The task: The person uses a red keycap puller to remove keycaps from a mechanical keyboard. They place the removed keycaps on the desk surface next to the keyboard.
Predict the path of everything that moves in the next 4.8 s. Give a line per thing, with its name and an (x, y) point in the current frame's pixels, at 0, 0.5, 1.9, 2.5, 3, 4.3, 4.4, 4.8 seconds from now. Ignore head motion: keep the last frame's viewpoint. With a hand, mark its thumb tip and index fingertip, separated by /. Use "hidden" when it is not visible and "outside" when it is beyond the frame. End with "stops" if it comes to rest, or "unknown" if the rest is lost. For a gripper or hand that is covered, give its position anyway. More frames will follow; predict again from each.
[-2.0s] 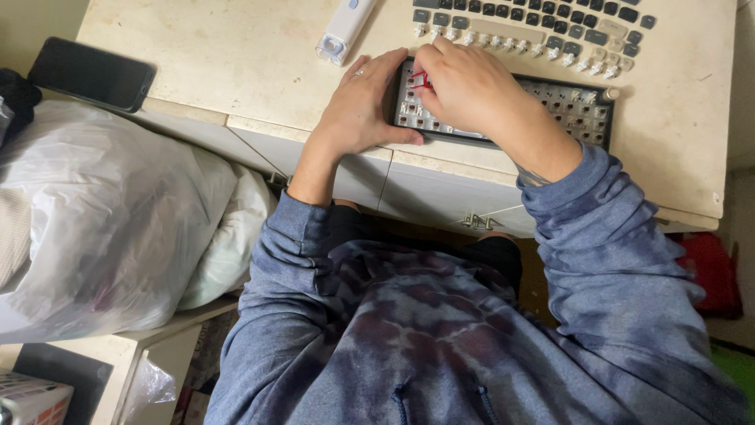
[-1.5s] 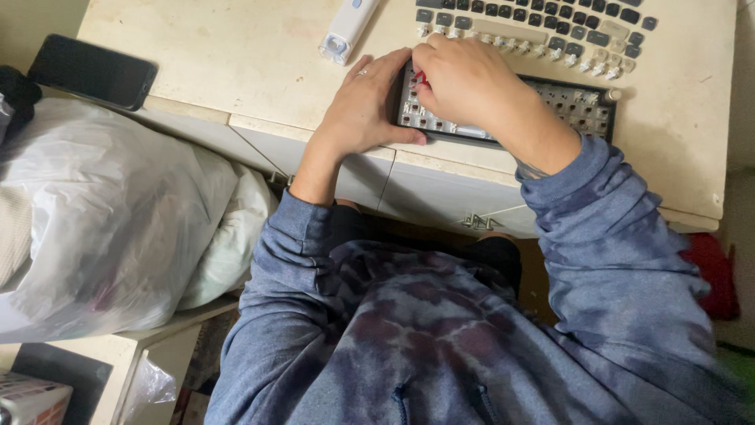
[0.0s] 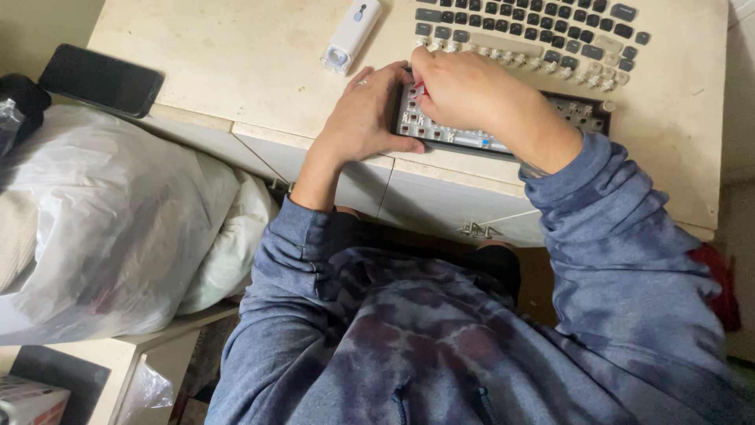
red keycap puller: (419, 85) (432, 77) (421, 88) (421, 85) (408, 90) (415, 93) (422, 84) (419, 94)
right hand: (424, 95)/(427, 73) (422, 98)/(425, 79) (426, 97)/(430, 84) (420, 101)/(421, 88) (415, 97)/(414, 84) (417, 99)/(418, 88) stops

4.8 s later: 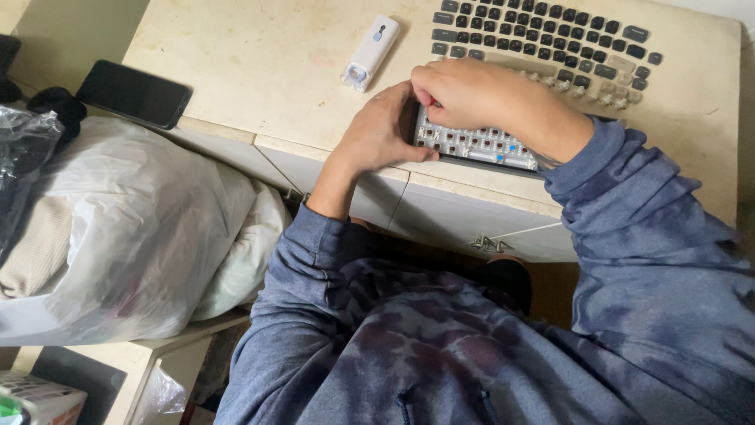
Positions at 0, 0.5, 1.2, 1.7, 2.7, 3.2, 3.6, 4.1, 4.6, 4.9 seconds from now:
red keycap puller: (432, 103) (438, 70) (453, 59) (457, 64) (460, 76) (480, 73) (490, 67) (487, 73) stops
small white keyboard switch: hidden (430, 84) (436, 65) (439, 65) (443, 64) (433, 69) (436, 72) (439, 77) stops
left hand: (434, 157)/(421, 95) (432, 155)/(420, 95) (425, 157)/(419, 68) (436, 67)/(432, 60) (430, 64)/(427, 63) (429, 70)/(422, 63) (426, 66)/(423, 60) (436, 78)/(446, 68) stops
right hand: (431, 110)/(431, 99) (437, 77)/(440, 67) (445, 76)/(448, 63) (448, 72)/(455, 64) (457, 78)/(466, 72) (475, 83)/(489, 77) (478, 81)/(497, 75) (479, 86)/(495, 82) stops

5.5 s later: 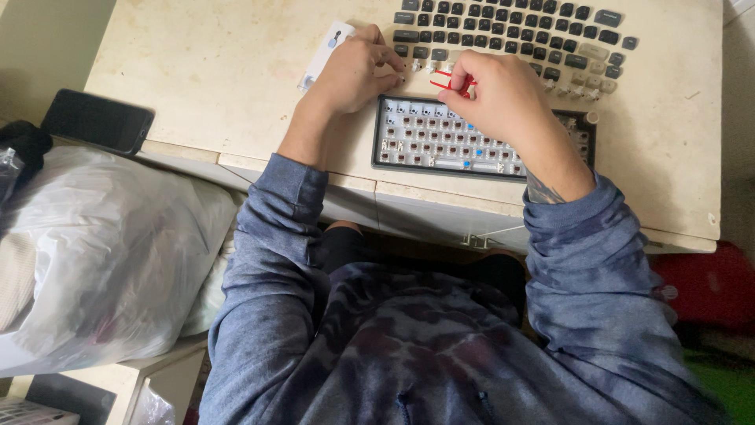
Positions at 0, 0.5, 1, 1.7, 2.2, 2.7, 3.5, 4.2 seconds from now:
red keycap puller: (451, 81) (451, 82) (450, 84) (438, 101) (424, 113) (411, 120) (404, 106) (408, 105)
left hand: (397, 79)/(400, 68) (394, 68)/(391, 59) (397, 81)/(399, 70) (383, 94)/(388, 82) (404, 157)/(394, 94) (406, 165)/(397, 104) (405, 164)/(393, 109) (399, 153)/(395, 110)
right hand: (442, 94)/(459, 90) (443, 95)/(460, 93) (442, 97)/(459, 92) (428, 110)/(442, 103) (421, 121)/(431, 113) (413, 126)/(418, 117) (404, 116)/(410, 109) (407, 116)/(412, 108)

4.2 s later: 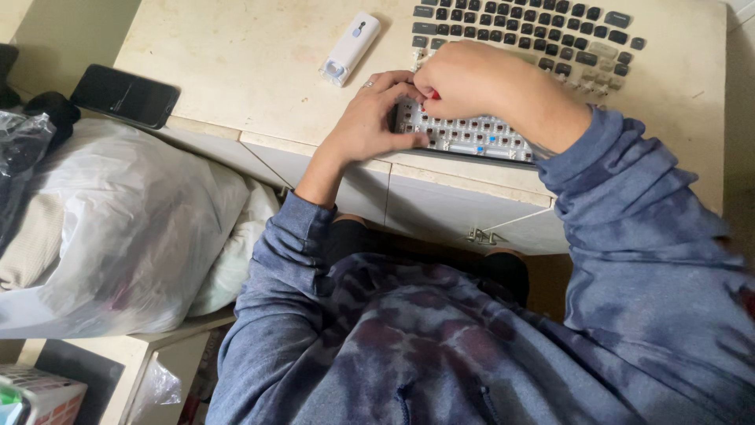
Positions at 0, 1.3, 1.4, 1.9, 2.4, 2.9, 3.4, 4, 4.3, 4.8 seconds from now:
red keycap puller: (432, 96) (452, 62) (452, 61) (448, 64) (443, 70) (488, 41) (475, 35) (468, 53) (462, 95) (454, 112)
left hand: (421, 141)/(419, 99) (441, 116)/(433, 59) (441, 116)/(434, 62) (444, 120)/(436, 62) (444, 120)/(434, 62) (443, 119)/(432, 58) (442, 122)/(433, 65) (433, 140)/(425, 58) (434, 163)/(426, 88) (437, 165)/(429, 87)
right hand: (431, 106)/(436, 98) (440, 71)/(455, 70) (441, 73)/(454, 68) (443, 78)/(459, 72) (451, 73)/(460, 73) (480, 57)/(498, 54) (465, 55)/(481, 46) (461, 65)/(479, 62) (456, 106)/(467, 96) (448, 119)/(457, 109)

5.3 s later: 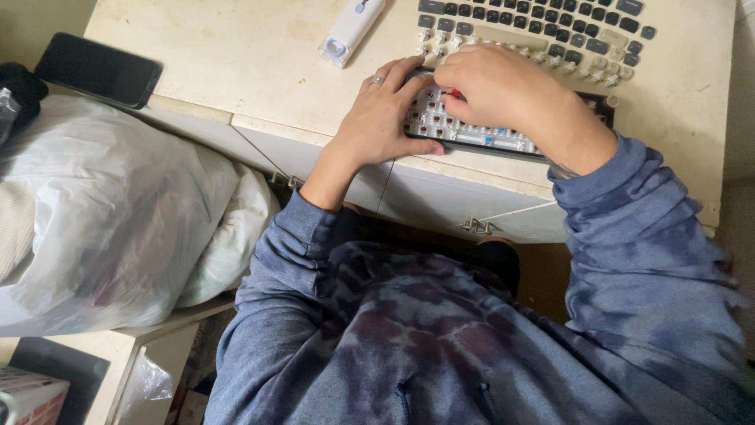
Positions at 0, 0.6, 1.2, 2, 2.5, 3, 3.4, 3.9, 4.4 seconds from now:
red keycap puller: (453, 93) (462, 74) (481, 51) (495, 53) (496, 63) (491, 74) (471, 93) stops
small white keyboard switch: hidden (445, 78) (460, 50) (449, 45) (448, 49) stops
left hand: (439, 155)/(432, 76) (440, 154)/(434, 71) (449, 60)/(455, 42) (449, 50)/(446, 43) (444, 54)/(445, 45) (438, 44)/(436, 27) (437, 132)/(439, 85) (442, 137)/(449, 82) (444, 140)/(445, 89)
right hand: (446, 101)/(456, 93) (453, 85)/(466, 74) (468, 60)/(487, 59) (484, 65)/(501, 64) (482, 74)/(496, 71) (483, 78)/(498, 81) (472, 102)/(486, 97) (463, 102)/(474, 94) (460, 101)/(475, 96)

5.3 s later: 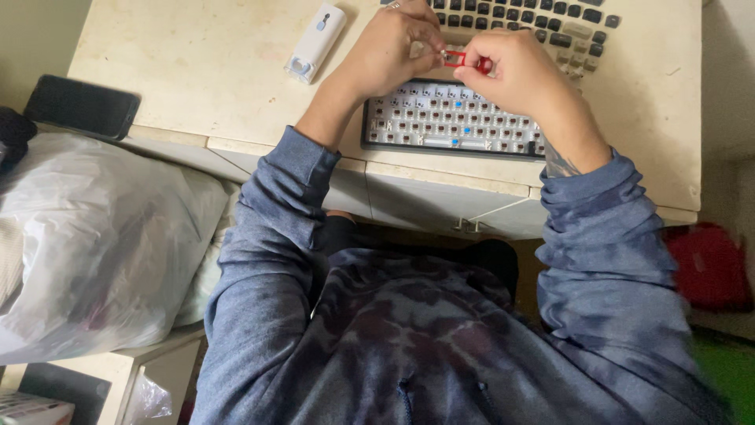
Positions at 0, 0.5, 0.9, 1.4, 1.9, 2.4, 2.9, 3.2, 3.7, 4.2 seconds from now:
red keycap puller: (467, 61) (467, 61) (471, 65) (471, 66) (462, 92) (449, 103) (443, 94) (444, 97) (465, 75) (475, 58)
small white keyboard switch: (449, 58) (449, 52) (429, 53) (433, 60) (432, 58) (432, 58) (432, 58) (432, 58) hidden hidden
small white keyboard switch: hidden hidden hidden hidden hidden hidden hidden hidden (445, 77) (458, 57)
left hand: (438, 61)/(437, 51) (436, 53)/(437, 49) (430, 61)/(428, 54) (430, 64)/(426, 56) (419, 140)/(414, 88) (430, 151)/(421, 89) (430, 153)/(422, 92) (430, 154)/(422, 92) (430, 95)/(435, 66) (450, 62)/(455, 50)
right hand: (458, 74)/(471, 72) (457, 77)/(470, 79) (462, 81)/(475, 81) (462, 82)/(477, 84) (458, 102)/(465, 93) (448, 113)/(455, 99) (438, 104)/(450, 94) (441, 104)/(449, 95) (461, 82)/(465, 73) (472, 70)/(484, 66)

